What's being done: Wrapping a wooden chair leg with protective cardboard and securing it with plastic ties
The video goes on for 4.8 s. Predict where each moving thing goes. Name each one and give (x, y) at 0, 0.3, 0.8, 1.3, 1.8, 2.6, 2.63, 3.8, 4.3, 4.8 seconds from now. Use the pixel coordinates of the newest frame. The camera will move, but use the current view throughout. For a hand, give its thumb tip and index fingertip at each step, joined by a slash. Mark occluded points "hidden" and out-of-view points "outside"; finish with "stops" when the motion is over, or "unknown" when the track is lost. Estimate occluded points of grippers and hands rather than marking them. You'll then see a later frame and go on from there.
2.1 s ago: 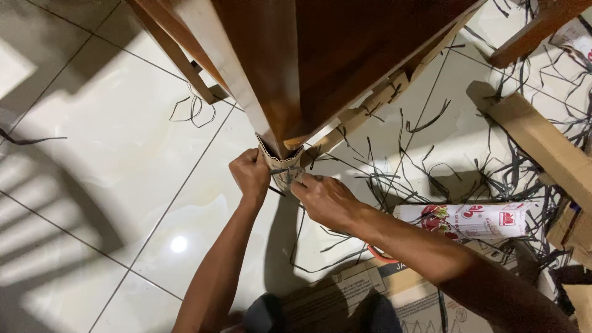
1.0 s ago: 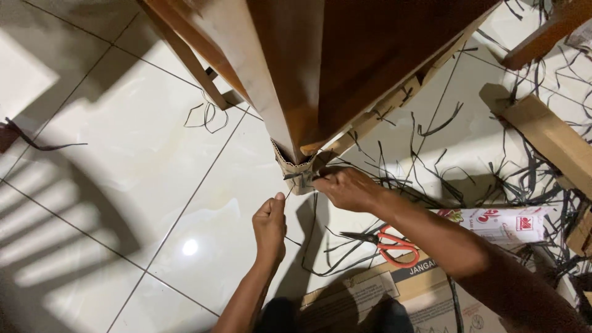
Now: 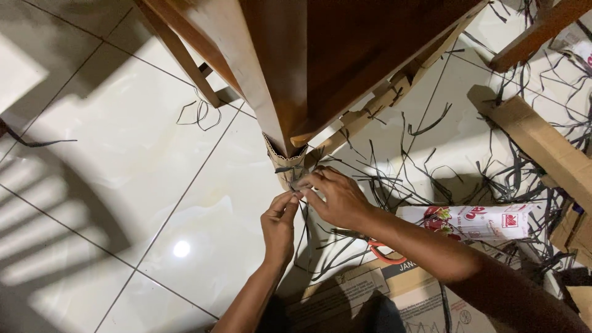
black plastic tie: (298, 190) (295, 188) (292, 195) (289, 188) (289, 185) (287, 185) (287, 185) (291, 185) stops
left hand: (296, 198)/(301, 194) (296, 200)/(301, 195) (292, 211)/(300, 205) (278, 188)/(283, 188) (285, 185)/(290, 188) (284, 185)/(289, 190) (284, 185)/(290, 190) (290, 194)/(290, 191) (282, 186)/(283, 186) (278, 178)/(278, 181)
right hand: (306, 192)/(302, 186) (292, 191)/(297, 187) (296, 191)/(294, 194) (295, 189)/(295, 190) (293, 188)/(294, 189) (294, 188)/(290, 184) (293, 188)/(289, 184) (293, 190)/(292, 188) (301, 191)/(300, 190) (314, 201)/(307, 197)

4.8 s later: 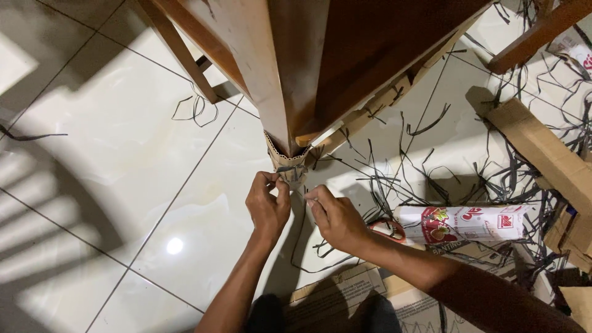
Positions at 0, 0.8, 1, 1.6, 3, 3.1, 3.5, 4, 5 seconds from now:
orange-handled scissors: (381, 229) (381, 229) (381, 229) (377, 239) (343, 223) (339, 220) (327, 211) (325, 209) (359, 235)
long black plastic strip: (294, 252) (294, 254) (293, 254) (296, 255) (295, 256) (295, 256) (297, 256) (297, 256) (306, 254)
left hand: (278, 178)/(277, 181) (281, 184)/(280, 183) (281, 184)/(281, 183) (290, 194)/(291, 198) (283, 201)/(284, 200) (284, 200)/(285, 200) (284, 201)/(286, 200) (283, 201)/(285, 201) (312, 217)/(312, 214)
right hand: (314, 203)/(308, 198) (312, 215)/(311, 217) (311, 227)/(311, 227) (365, 235)/(362, 232) (340, 235)/(336, 226) (336, 230)/(331, 223) (324, 213)/(320, 212) (319, 214)/(318, 213) (368, 238)/(367, 227)

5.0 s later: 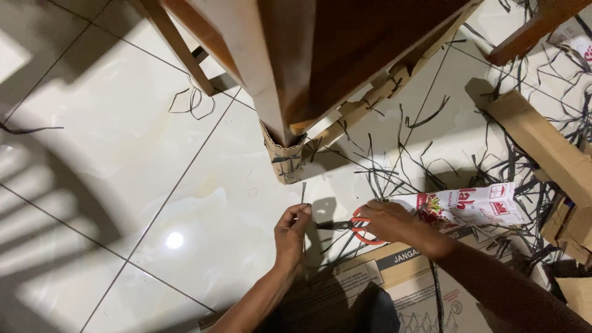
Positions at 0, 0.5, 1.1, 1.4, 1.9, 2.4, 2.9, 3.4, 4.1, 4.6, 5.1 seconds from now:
wooden chair: (305, 46) (305, 46) (305, 46) (305, 46) (305, 46) (305, 46) (305, 46) (305, 46) outside outside outside
cardboard sleeve with corrugated edge: (285, 159) (285, 159) (285, 159) (285, 159) (285, 159) (285, 159) (285, 159) (285, 159) (297, 178) (290, 154) (286, 139)
long black plastic strip: (303, 245) (301, 246) (297, 240) (292, 239) stops
short black plastic strip: hidden (319, 212) (321, 186) (313, 185) (323, 187) (322, 169) (344, 150) (356, 103) outside outside (354, 122)
left hand: (309, 208)/(309, 205) (310, 205)/(308, 203) (300, 195)/(300, 194) (268, 182)/(266, 181) (301, 176)/(278, 150) (302, 167)/(284, 156) (300, 181)/(265, 153) (291, 159)/(244, 120) (313, 55)/outside (314, 125)/(227, 77) (314, 131)/(274, 107)
right hand: (365, 229)/(364, 218) (324, 217)/(318, 225) (333, 180)/(338, 189) (333, 178)/(334, 186) (343, 188)/(336, 188) (328, 176)/(325, 162) (337, 157)/(337, 163) (367, 120)/(355, 123) outside (469, 32)/(458, 24) (345, 121)/(351, 116)

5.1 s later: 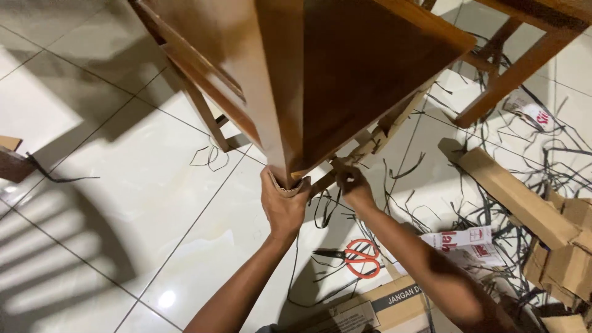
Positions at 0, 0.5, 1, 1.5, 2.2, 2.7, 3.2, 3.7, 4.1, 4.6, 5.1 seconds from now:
wooden chair: (310, 74) (313, 73) (319, 75) (320, 67) (309, 75) (262, 65) (277, 64) (291, 62) (281, 71) (279, 100) (279, 100)
cardboard sleeve with corrugated edge: (288, 189) (289, 190) (295, 192) (297, 200) (295, 207) (311, 190) (349, 153) (371, 135) (380, 124) (380, 130) (380, 130)
short black plastic strip: (344, 176) hidden hidden hidden hidden hidden (370, 147) (387, 139) (398, 129) (375, 220) (377, 240)
left hand: (309, 182)/(279, 165) (314, 186)/(282, 166) (317, 186)/(290, 169) (230, 145)/(220, 140) (208, 111)/(193, 97) (182, 145)/(156, 141) (226, 176)/(194, 169) (259, 190)/(251, 181) (289, 209)/(283, 198) (276, 227)/(269, 224) (347, 245)/(347, 243)
right hand: (337, 175)/(342, 171) (302, 196)/(305, 179) (297, 194)/(302, 189) (290, 216)/(300, 212) (286, 206)/(290, 199) (306, 195)/(318, 189) (349, 156)/(356, 157) (370, 134)/(382, 130) (379, 123)/(385, 121) (362, 213)/(361, 204) (374, 235)/(374, 232)

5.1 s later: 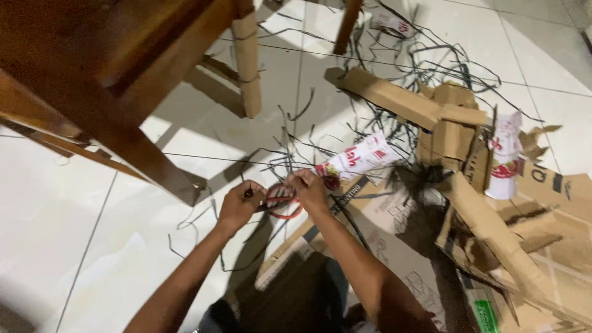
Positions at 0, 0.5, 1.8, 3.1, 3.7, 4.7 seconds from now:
creased brown cardboard piece: hidden hidden (190, 199) (173, 161) (176, 173) (178, 177)
short black plastic strip: (296, 180) (362, 189) hidden hidden hidden hidden
left hand: (263, 193)/(264, 192) (254, 212)/(253, 210) (167, 208)/(169, 195) (195, 162)/(178, 148) (197, 170)/(182, 162) (201, 178)/(177, 161)
right hand: (291, 176)/(291, 175) (345, 192)/(342, 190) (220, 155)/(224, 149) (198, 157)/(207, 185) (271, 56)/(243, 95) (266, 178)/(263, 179)

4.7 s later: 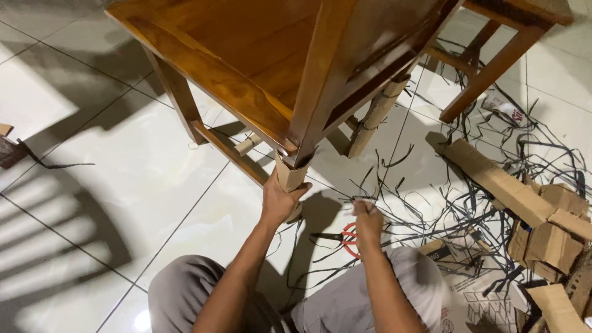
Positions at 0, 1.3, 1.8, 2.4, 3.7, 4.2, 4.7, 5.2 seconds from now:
black plastic tie: hidden (341, 191) (327, 183) (274, 163) (274, 177) (282, 185) (290, 190) (294, 191)
left hand: (310, 188)/(294, 167) (314, 184)/(298, 170) (314, 186)/(299, 169) (307, 186)/(299, 181) (278, 170)/(279, 170) (269, 187)/(277, 193) (284, 204)/(291, 204) (288, 206)/(294, 205)
right hand: (357, 205)/(352, 205) (314, 216)/(314, 208) (328, 189)/(328, 193) (292, 184)/(295, 173) (296, 196)/(290, 171) (298, 194)/(304, 195) (310, 188)/(308, 192) (304, 201)/(300, 198)

